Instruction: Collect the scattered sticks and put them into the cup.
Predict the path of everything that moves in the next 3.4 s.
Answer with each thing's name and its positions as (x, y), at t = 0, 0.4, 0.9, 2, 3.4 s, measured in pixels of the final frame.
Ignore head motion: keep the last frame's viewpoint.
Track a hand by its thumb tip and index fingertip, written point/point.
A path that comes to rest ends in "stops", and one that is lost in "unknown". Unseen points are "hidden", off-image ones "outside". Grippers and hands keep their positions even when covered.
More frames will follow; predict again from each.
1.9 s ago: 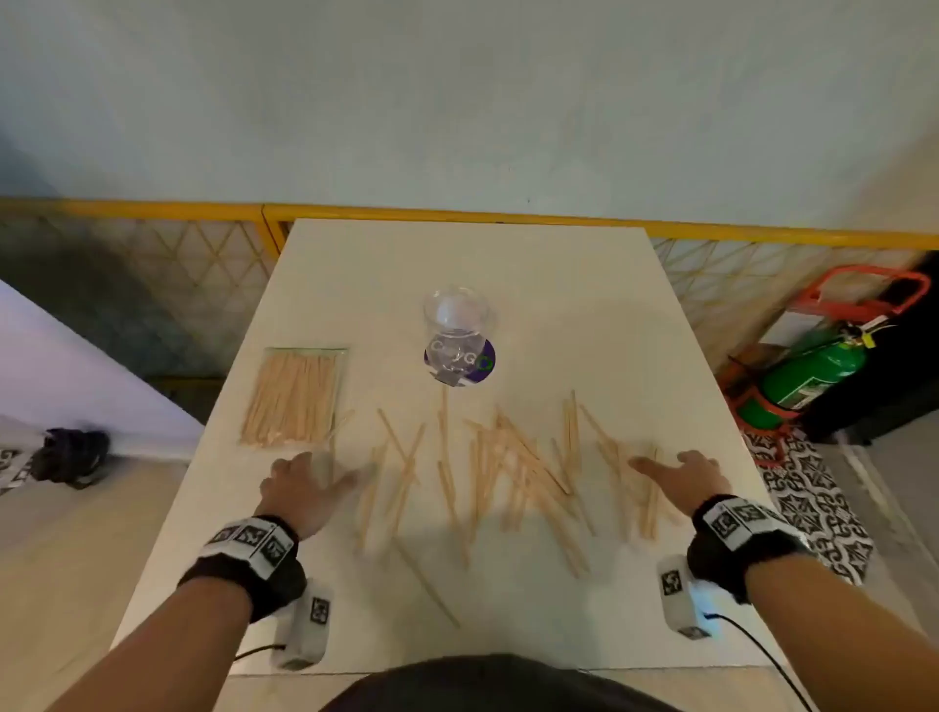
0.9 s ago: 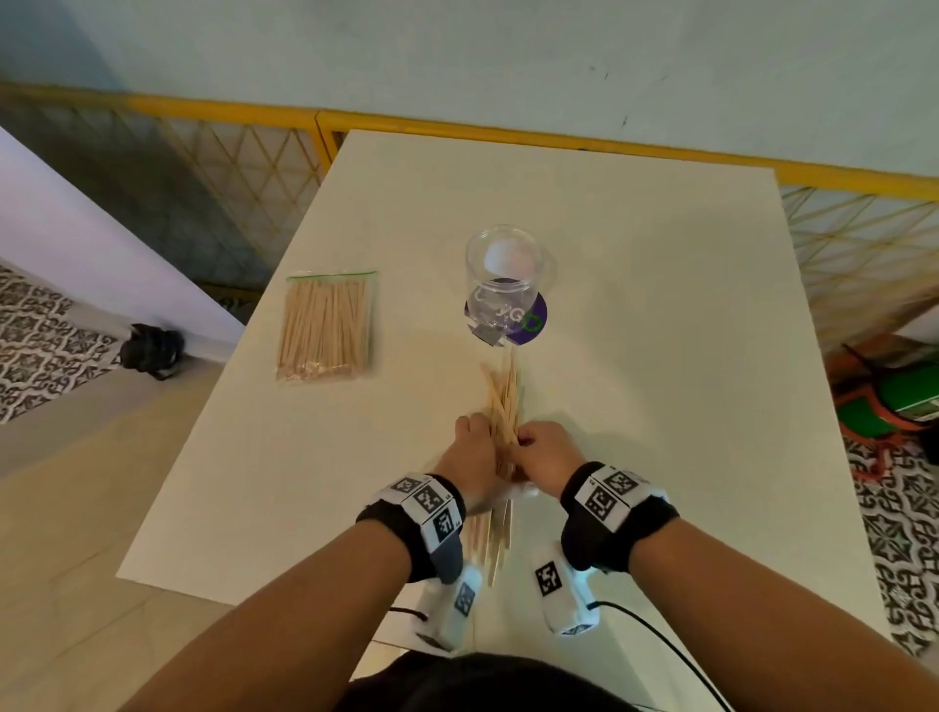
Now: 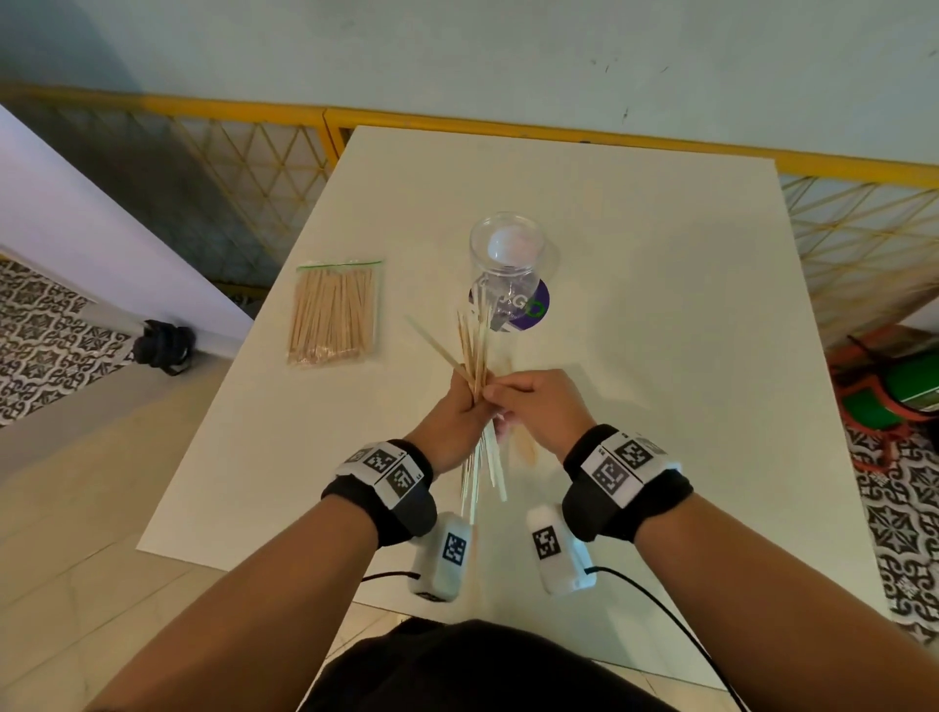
large bunch of wooden sticks: (477, 396) (440, 381) (393, 383) (399, 361) (461, 62)
small bunch of wooden sticks: (524, 440) (524, 440) (524, 440) (526, 370) (547, 184)
left hand: (500, 390)/(500, 394) (455, 378)/(456, 378) (403, 375)/(410, 380) (412, 354)/(415, 349) (477, 49)/(474, 39)
right hand: (484, 388)/(474, 398) (455, 492)/(497, 509) (481, 509)/(487, 515) (524, 390)/(532, 377) (530, 178)/(516, 184)

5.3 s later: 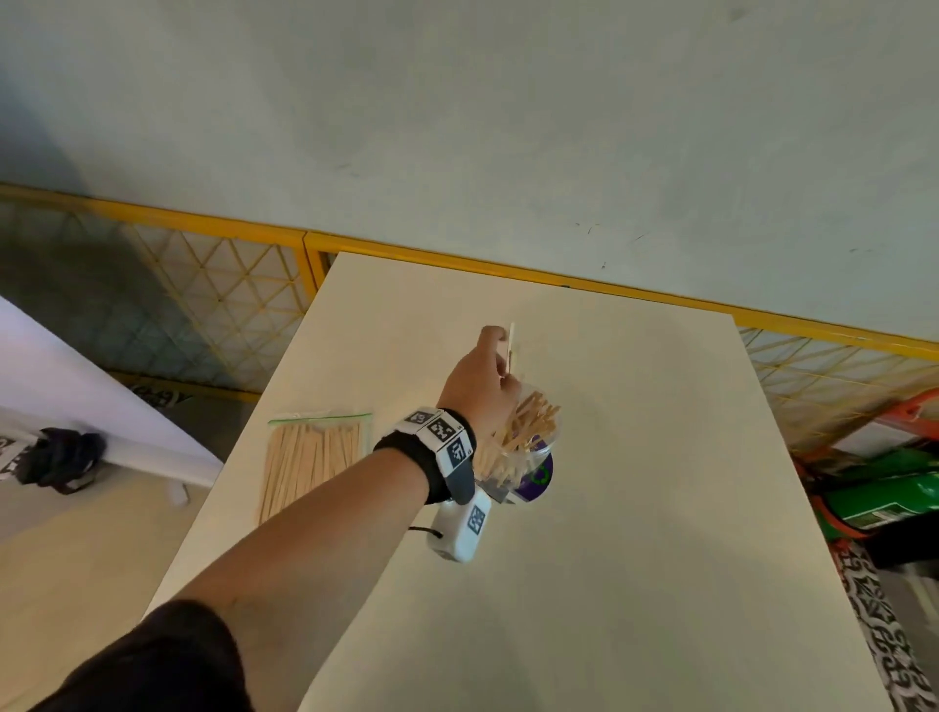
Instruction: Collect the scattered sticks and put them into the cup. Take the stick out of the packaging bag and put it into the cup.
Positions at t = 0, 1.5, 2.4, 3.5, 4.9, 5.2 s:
clear zip bag with green seal: (311, 462) hidden outside (497, 676) (469, 616) (458, 589)
bundle of wooden sticks: hidden hidden hidden hidden (543, 529) (527, 513)

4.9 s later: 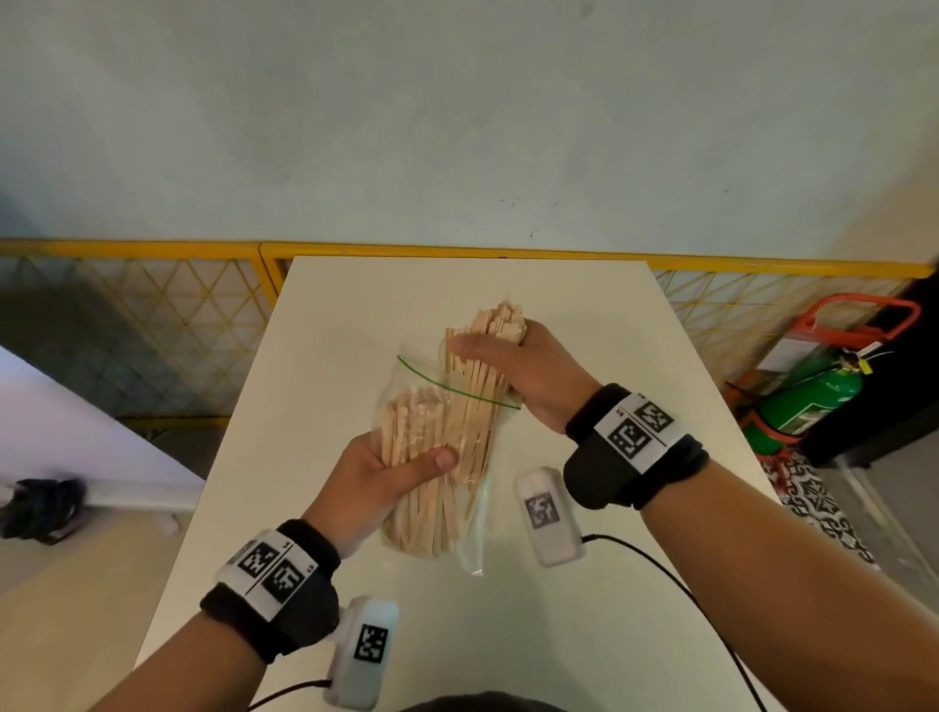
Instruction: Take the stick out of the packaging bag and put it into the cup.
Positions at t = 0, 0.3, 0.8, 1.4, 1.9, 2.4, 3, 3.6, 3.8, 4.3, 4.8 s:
clear zip bag with green seal: (439, 458) (430, 449) (413, 430) (407, 425) (399, 412) (367, 408) (376, 404) (380, 404) (385, 411) (379, 399) (382, 408)
bundle of wooden sticks: (481, 385) (471, 382) (446, 358) (449, 354) (473, 256) (479, 308) (467, 359) (459, 363) (459, 363) hidden hidden
left hand: (453, 457)/(455, 434) (436, 449)/(443, 419) (416, 431)/(425, 403) (419, 426)/(423, 406) (409, 411)/(413, 399) (377, 405)/(376, 393) (388, 398)/(388, 391) (392, 398)/(394, 389) (397, 404)/(399, 396) (393, 393)/(393, 379) (396, 398)/(406, 369)
right hand: (452, 338)/(452, 352) (444, 342)/(452, 352) (422, 328)/(420, 340) (423, 317)/(458, 342) (458, 212)/(469, 225) (469, 269)/(486, 290) (447, 332)/(473, 348) (439, 351)/(472, 359) (436, 340)/(476, 358) (418, 294)/(416, 293) (356, 394)/(381, 373)

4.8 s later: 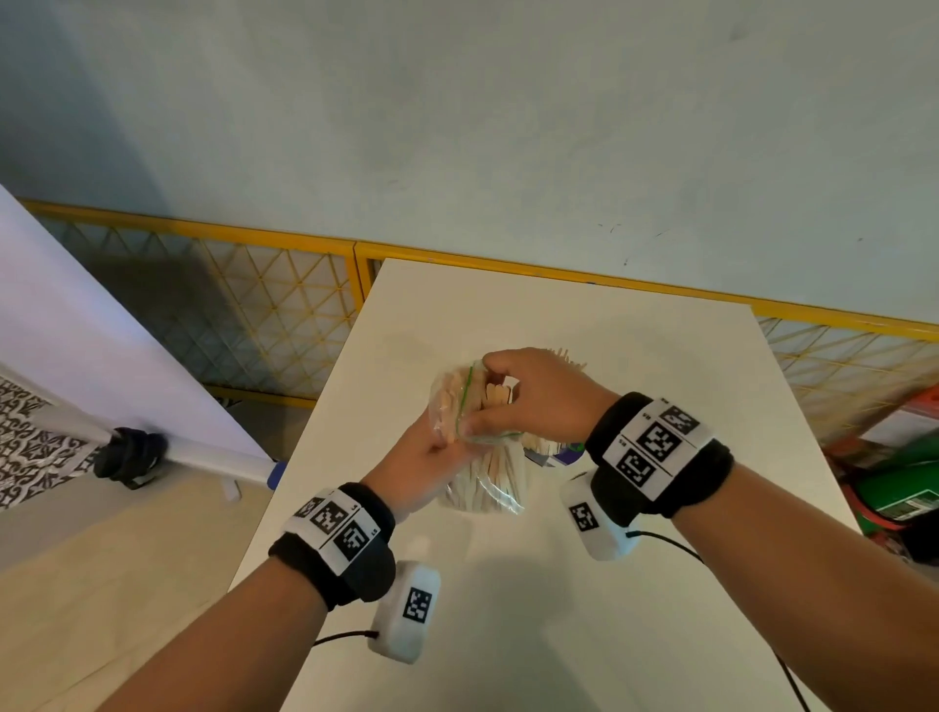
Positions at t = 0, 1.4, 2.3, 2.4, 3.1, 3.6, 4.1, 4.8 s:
clear zip bag with green seal: (477, 440) (476, 432) (485, 404) (485, 402) (479, 401) (440, 409) (454, 409) (459, 411)
bundle of wooden sticks: (499, 433) (513, 379) (544, 285) (544, 287) (593, 244) (576, 340) (559, 381) (549, 392)
left hand: (492, 432)/(503, 402) (478, 412)/(491, 405) (488, 395)/(501, 390) (487, 393)/(500, 384) (486, 396)/(489, 393) (445, 404)/(451, 404) (462, 403)/(463, 408) (464, 404)/(469, 405)
right hand: (456, 424)/(480, 403) (479, 353)/(483, 361) (514, 257)/(538, 288) (513, 263)/(537, 296) (571, 199)/(577, 228) (555, 314)/(568, 338) (537, 363)/(559, 379) (541, 362)/(566, 382)

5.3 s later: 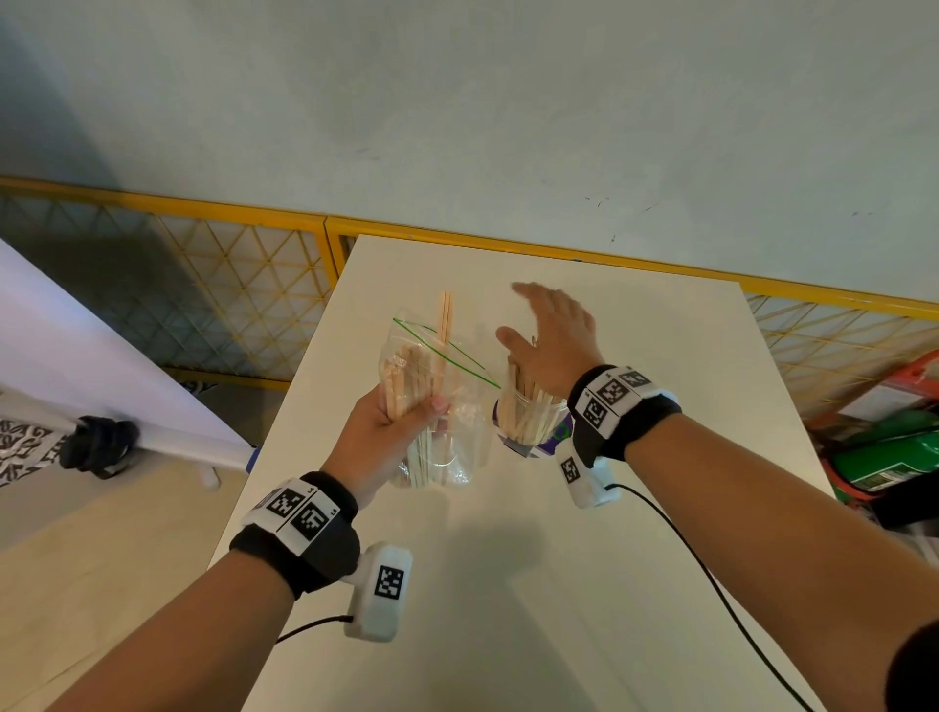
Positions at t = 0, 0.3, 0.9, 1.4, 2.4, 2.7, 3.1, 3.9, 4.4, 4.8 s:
clear zip bag with green seal: (434, 407) (431, 405) (448, 423) (445, 414) (438, 438) (443, 413) (442, 424) (407, 402) (411, 399) (424, 403)
bundle of wooden sticks: hidden hidden (431, 427) (425, 423) (438, 434) (454, 373) (460, 377) (565, 298) (553, 333) (554, 342)
left hand: (438, 397)/(443, 397) (435, 398)/(441, 396) (468, 424)/(461, 410) (469, 413)/(462, 365) (497, 442)/(486, 417) (474, 414)/(472, 408) (472, 419)/(460, 415) (420, 395)/(404, 378) (429, 391)/(411, 367) (432, 395)/(420, 363)
right hand: (502, 328)/(517, 290) (520, 354)/(521, 332) (449, 336)/(430, 319) (448, 354)/(416, 341) (421, 378)/(428, 372) (433, 323)/(445, 312) (441, 345)/(460, 376) (567, 256)/(567, 279) (538, 289)/(559, 311) (538, 301)/(565, 321)

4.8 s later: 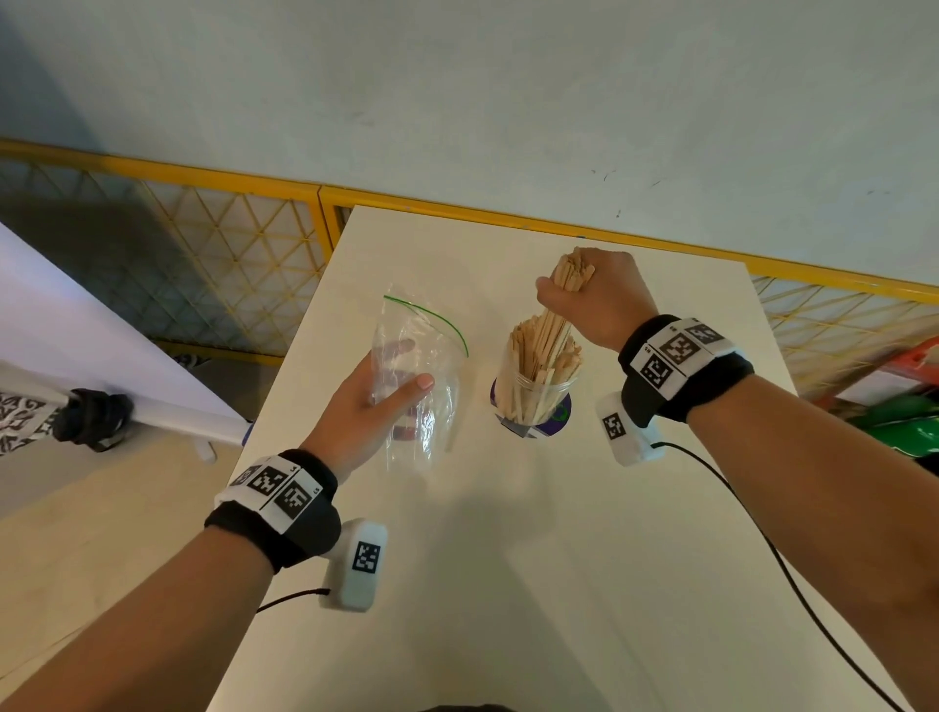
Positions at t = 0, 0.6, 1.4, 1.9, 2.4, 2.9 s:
bundle of wooden sticks: (556, 320) (558, 341) (538, 362) (534, 368) (522, 367) hidden
right hand: (541, 277)/(567, 299) (547, 304)/(570, 323) (523, 330)/(540, 353) (506, 337)/(529, 355) (492, 329)/(505, 301) (497, 336)/(496, 304)

